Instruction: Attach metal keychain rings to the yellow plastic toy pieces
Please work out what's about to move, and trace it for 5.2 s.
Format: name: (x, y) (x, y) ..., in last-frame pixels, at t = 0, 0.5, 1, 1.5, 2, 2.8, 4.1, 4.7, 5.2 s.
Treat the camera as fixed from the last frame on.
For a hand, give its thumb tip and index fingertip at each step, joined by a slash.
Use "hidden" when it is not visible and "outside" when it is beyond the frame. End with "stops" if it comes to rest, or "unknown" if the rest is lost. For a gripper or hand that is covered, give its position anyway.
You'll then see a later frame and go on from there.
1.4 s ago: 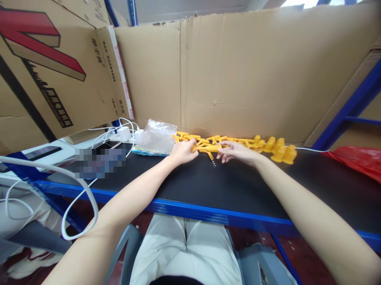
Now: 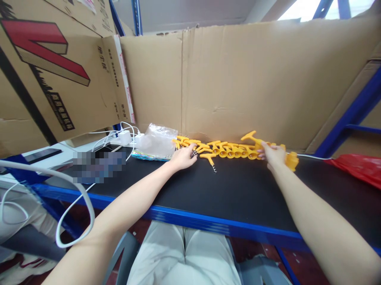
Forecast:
yellow T-handle corkscrew: (210, 160) (210, 160) (210, 160) (210, 160) (213, 162) (206, 164) (201, 160) (199, 157) (198, 156)
yellow flared plastic sleeve: hidden hidden hidden (277, 163) (258, 163) (223, 161) (225, 161) (224, 156) (223, 154)
left hand: (195, 156)/(197, 147) (195, 157)/(197, 150) (196, 158)/(199, 152) (200, 162)/(204, 156) (204, 163)/(209, 158) (203, 164)/(202, 160) (195, 162)/(195, 160) (193, 160)/(193, 156) (192, 159)/(192, 156)

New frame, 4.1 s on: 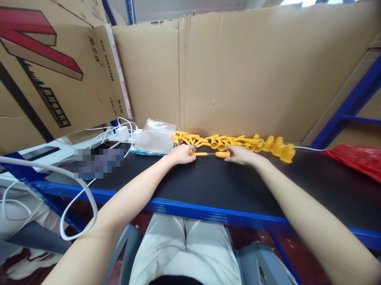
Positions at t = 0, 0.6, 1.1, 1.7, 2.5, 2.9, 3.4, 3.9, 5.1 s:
yellow T-handle corkscrew: (200, 154) (198, 151) (197, 150) (199, 149) (198, 148) (198, 148) (198, 148) (199, 148) (197, 145)
yellow flared plastic sleeve: (223, 154) (223, 149) (222, 148) (213, 149) (212, 148) (212, 148) (211, 147) (210, 148) (209, 144)
left hand: (194, 157)/(194, 154) (192, 154)/(192, 151) (191, 154)/(191, 150) (193, 153)/(194, 147) (193, 153)/(194, 146) (196, 153)/(194, 146) (193, 152)/(193, 146) stops
right hand: (226, 159)/(223, 152) (225, 154)/(222, 147) (224, 153)/(221, 147) (216, 146)/(216, 149) (216, 145)/(219, 151) (215, 150)/(217, 149) (213, 150)/(215, 147) (214, 145)/(217, 155) (208, 150)/(208, 146)

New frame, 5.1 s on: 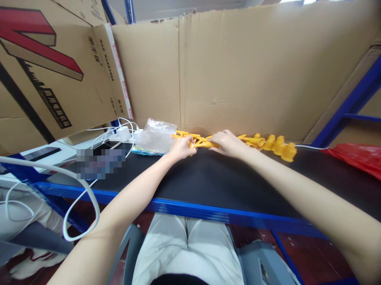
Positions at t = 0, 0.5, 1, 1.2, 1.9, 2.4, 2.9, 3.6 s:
yellow T-handle corkscrew: (198, 145) (199, 147) (198, 146) (198, 147) (199, 148) (194, 145) (210, 125) (239, 133)
yellow flared plastic sleeve: (210, 144) (210, 147) (209, 146) (210, 146) (212, 148) (207, 149) (223, 132) (247, 139)
left hand: (194, 150)/(193, 143) (194, 151)/(194, 144) (194, 151)/(194, 145) (194, 151)/(194, 144) (194, 151)/(196, 145) (190, 147)/(193, 141) (190, 145)/(189, 130) (190, 148)/(192, 135)
right hand: (209, 149)/(209, 146) (208, 151)/(213, 152) (209, 151)/(208, 146) (208, 152)/(212, 152) (207, 153)/(212, 154) (210, 156)/(205, 142) (223, 141)/(218, 133) (248, 144)/(247, 137)

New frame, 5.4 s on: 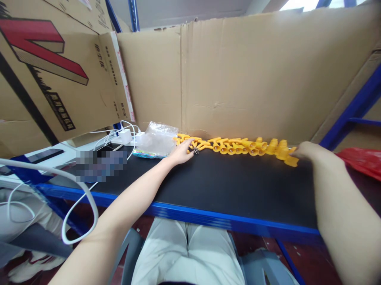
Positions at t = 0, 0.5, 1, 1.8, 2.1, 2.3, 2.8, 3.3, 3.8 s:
yellow flared plastic sleeve: hidden (287, 163) (258, 159) (246, 157) (244, 157) (243, 158) (229, 159) (222, 156) (217, 151)
yellow T-handle corkscrew: hidden hidden (186, 151) (185, 140) (186, 141) (189, 142) (195, 151) stops
left hand: (192, 153)/(195, 140) (192, 153)/(195, 140) (184, 153)/(190, 149) (185, 143)/(185, 134) (187, 140)/(181, 130) (190, 143)/(183, 132) (193, 154)/(196, 144) (190, 155)/(191, 148) (191, 156)/(190, 149)

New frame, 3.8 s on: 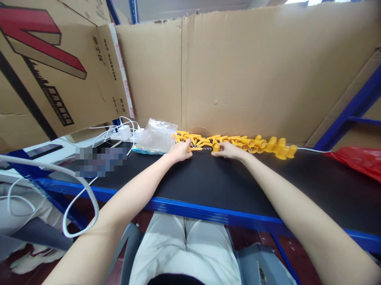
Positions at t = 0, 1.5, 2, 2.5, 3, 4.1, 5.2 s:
yellow flared plastic sleeve: (216, 148) (212, 149) (210, 149) stops
right hand: (212, 155)/(217, 153) (214, 155)/(211, 146) (212, 147)/(212, 149) (214, 139)/(215, 154) (216, 151)/(214, 146) (214, 146)/(215, 151) (214, 148)/(214, 151)

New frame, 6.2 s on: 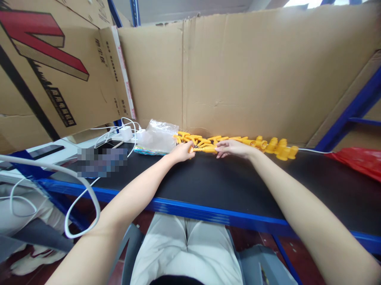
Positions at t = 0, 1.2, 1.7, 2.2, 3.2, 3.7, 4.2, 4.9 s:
yellow flared plastic sleeve: (209, 150) (218, 139) (260, 126) (245, 138) (244, 143) stops
yellow T-handle corkscrew: (197, 150) (203, 140) (246, 123) (237, 133) (236, 137) stops
yellow flared plastic sleeve: hidden hidden hidden (284, 152) (282, 151) (269, 154) (257, 157) (230, 153)
left hand: (194, 154)/(193, 148) (196, 150)/(197, 136) (195, 152)/(197, 140) (195, 152)/(198, 141) (195, 152)/(197, 143) (188, 150)/(193, 144) (184, 153)/(183, 146) (183, 150)/(183, 149)
right hand: (215, 150)/(214, 149) (221, 138)/(224, 141) (254, 131)/(259, 124) (244, 142)/(243, 137) (280, 147)/(284, 146) unknown

